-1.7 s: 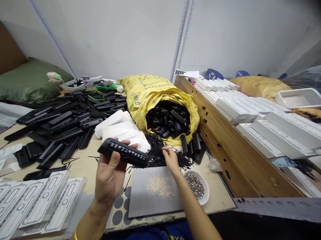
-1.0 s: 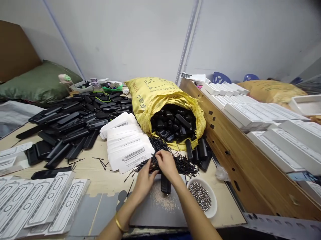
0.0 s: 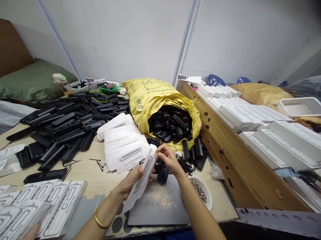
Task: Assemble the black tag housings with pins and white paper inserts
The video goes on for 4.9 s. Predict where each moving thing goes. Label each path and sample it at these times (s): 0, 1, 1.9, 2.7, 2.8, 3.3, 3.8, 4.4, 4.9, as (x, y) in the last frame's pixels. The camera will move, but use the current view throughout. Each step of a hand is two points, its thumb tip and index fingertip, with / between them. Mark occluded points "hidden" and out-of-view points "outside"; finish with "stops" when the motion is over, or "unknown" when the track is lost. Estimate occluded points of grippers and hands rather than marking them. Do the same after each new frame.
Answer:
black plastic housing: (163, 173) (163, 173) (166, 163) (145, 167) (146, 168) (152, 173) (151, 174) hidden hidden
white printed paper box: (141, 179) (151, 218) (147, 175) (139, 177) (142, 175) (153, 177) (151, 179) (151, 178) (95, 179)
left hand: (146, 166)/(154, 170) (155, 178)/(140, 164) (150, 178)/(141, 164) (143, 180)/(142, 162) (146, 180)/(141, 162) (154, 181)/(149, 160) (154, 184)/(148, 162) (158, 183)/(148, 161) (104, 178)/(95, 172)
right hand: (156, 154)/(157, 156) (155, 163)/(155, 167) (163, 177)/(155, 178) (158, 163)/(157, 161) (164, 165)/(163, 166) (169, 163)/(168, 165) (160, 170)/(160, 168) (158, 169)/(154, 169) (175, 175)/(171, 175)

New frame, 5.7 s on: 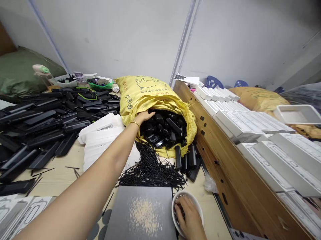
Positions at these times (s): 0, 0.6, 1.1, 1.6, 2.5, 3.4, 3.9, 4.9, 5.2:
black plastic housing: hidden hidden (149, 145) (142, 157) (108, 214) (106, 227) (112, 219) (125, 209) (125, 209)
white printed paper box: (101, 181) (101, 181) (101, 181) (101, 181) (101, 181) (101, 181) (101, 181) (110, 175) (106, 184)
left hand: (156, 114)/(152, 109) (160, 136)/(161, 127) (150, 154)/(155, 144) (144, 153)/(148, 154) (123, 184)/(125, 177) (122, 189)/(123, 181) (131, 195)/(129, 180) (108, 185)/(108, 169) (110, 175)/(112, 165)
right hand: (178, 206)/(174, 209) (179, 206)/(174, 207) (181, 205)/(175, 203) (176, 195)/(176, 193) (143, 203)/(141, 201) (142, 204)/(142, 207) (167, 192)/(166, 194) (129, 171)/(128, 169) (131, 168)/(133, 170)

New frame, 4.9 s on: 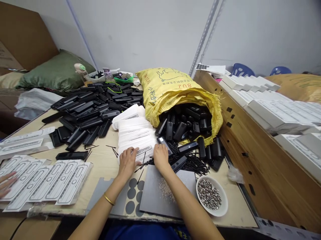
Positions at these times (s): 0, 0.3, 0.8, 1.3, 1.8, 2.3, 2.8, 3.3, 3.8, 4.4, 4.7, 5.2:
black plastic housing: (178, 164) (178, 164) (178, 164) (178, 163) (177, 163) (177, 163) (190, 157) (162, 179) (167, 175) hidden hidden hidden
white printed paper box: (142, 151) (143, 156) (153, 166) (158, 183) (157, 192) (150, 163) (155, 168) (155, 178) (163, 171) (162, 175) (162, 176) (106, 176)
left hand: (138, 161)/(138, 148) (143, 152)/(143, 144) (160, 151)/(162, 150) (164, 159)/(153, 148) (162, 165)/(152, 150) (155, 167)/(148, 153) (157, 177)/(154, 159) (155, 181)/(156, 160) (171, 175)/(161, 155) (168, 180)/(163, 160) (169, 179)/(159, 158) (117, 170)/(107, 165)
right hand: (155, 152)/(154, 150) (157, 149)/(159, 151) (168, 142)/(169, 142) (168, 151)/(168, 151) (170, 159)/(169, 157) (174, 173)/(165, 171) (187, 156)/(191, 147) (173, 168)/(171, 167) (177, 171)/(177, 172) (166, 168)/(164, 164) (167, 172)/(163, 168) (190, 177)/(184, 174)

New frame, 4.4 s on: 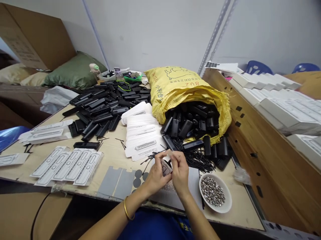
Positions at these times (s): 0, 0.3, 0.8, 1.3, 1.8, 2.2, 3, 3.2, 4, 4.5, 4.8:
black plastic housing: (169, 143) (169, 143) (169, 143) (176, 142) (177, 149) (171, 156) (160, 154) (160, 152) (181, 145) stops
white printed paper box: (166, 166) (166, 166) (116, 164) (93, 169) stops
white printed paper box: (145, 145) (145, 145) (145, 145) (145, 145) (145, 145) (145, 145) (145, 145) (145, 145) (149, 142) (157, 154) (167, 170)
left hand: (172, 172)/(168, 153) (172, 171)/(164, 151) (125, 159)/(117, 155) (164, 145)/(170, 143) (173, 148)/(170, 141) (165, 152)/(167, 151) (160, 153)/(156, 147) (165, 147)/(161, 143) (149, 147)/(147, 139) (164, 141)/(166, 138) (171, 153)/(168, 141)
right hand: (170, 160)/(169, 156) (171, 164)/(167, 160) (193, 171)/(188, 168) (207, 183)/(206, 186) (196, 168)/(195, 168) (187, 169)/(184, 169) (171, 164)/(170, 164) (175, 157)/(174, 159) (159, 146)/(160, 145) (171, 134)/(173, 133) (172, 146)/(171, 147)

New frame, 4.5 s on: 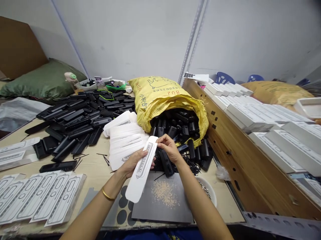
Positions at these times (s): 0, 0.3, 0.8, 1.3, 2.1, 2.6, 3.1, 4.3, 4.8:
black plastic housing: (166, 162) (166, 162) (166, 162) (166, 162) (149, 175) (153, 168) (159, 174) hidden hidden
white printed paper box: (142, 168) (154, 184) (150, 195) (140, 184) (142, 184) (153, 170) (159, 175) (79, 197) (79, 197)
left hand: (150, 153)/(152, 149) (157, 165)/(154, 152) (157, 173)/(144, 157) (147, 188)/(142, 171) (145, 189)/(145, 172) (158, 177)/(150, 155) (161, 179)/(158, 164) (122, 163)/(118, 154) (156, 139)/(150, 130)
right hand: (156, 144)/(158, 144) (158, 156)/(157, 158) (160, 161)/(157, 164) (157, 169)/(159, 166) (157, 171)/(153, 157) (169, 162)/(171, 163) (162, 164)/(164, 157) (197, 190)/(195, 193) (196, 188)/(196, 191)

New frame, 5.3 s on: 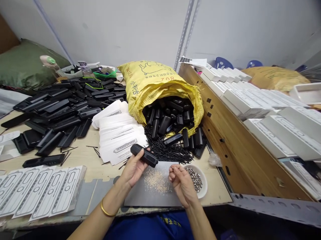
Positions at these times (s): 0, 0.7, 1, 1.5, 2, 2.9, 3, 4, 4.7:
black plastic housing: (144, 155) (141, 164) (142, 164) (138, 167) (145, 164) (156, 159) (156, 159) hidden (152, 179)
white printed paper box: (124, 147) (124, 147) (124, 147) (124, 147) (126, 146) (135, 165) (141, 164) (149, 182) (138, 181)
left hand: (145, 150)/(146, 147) (140, 159)/(142, 155) (140, 159)/(142, 155) (148, 172)/(146, 160) (129, 155)/(127, 142) (141, 147)/(147, 144) (147, 147)/(143, 137) (151, 187)/(151, 163) (142, 191)/(146, 177)
right hand: (175, 167)/(174, 168) (158, 171)/(157, 171) (160, 171)/(157, 173) (170, 173)/(168, 172) (142, 150)/(142, 149) (150, 134)/(152, 134) (150, 135)/(148, 136) (159, 152)/(156, 153) (159, 179)/(148, 176)

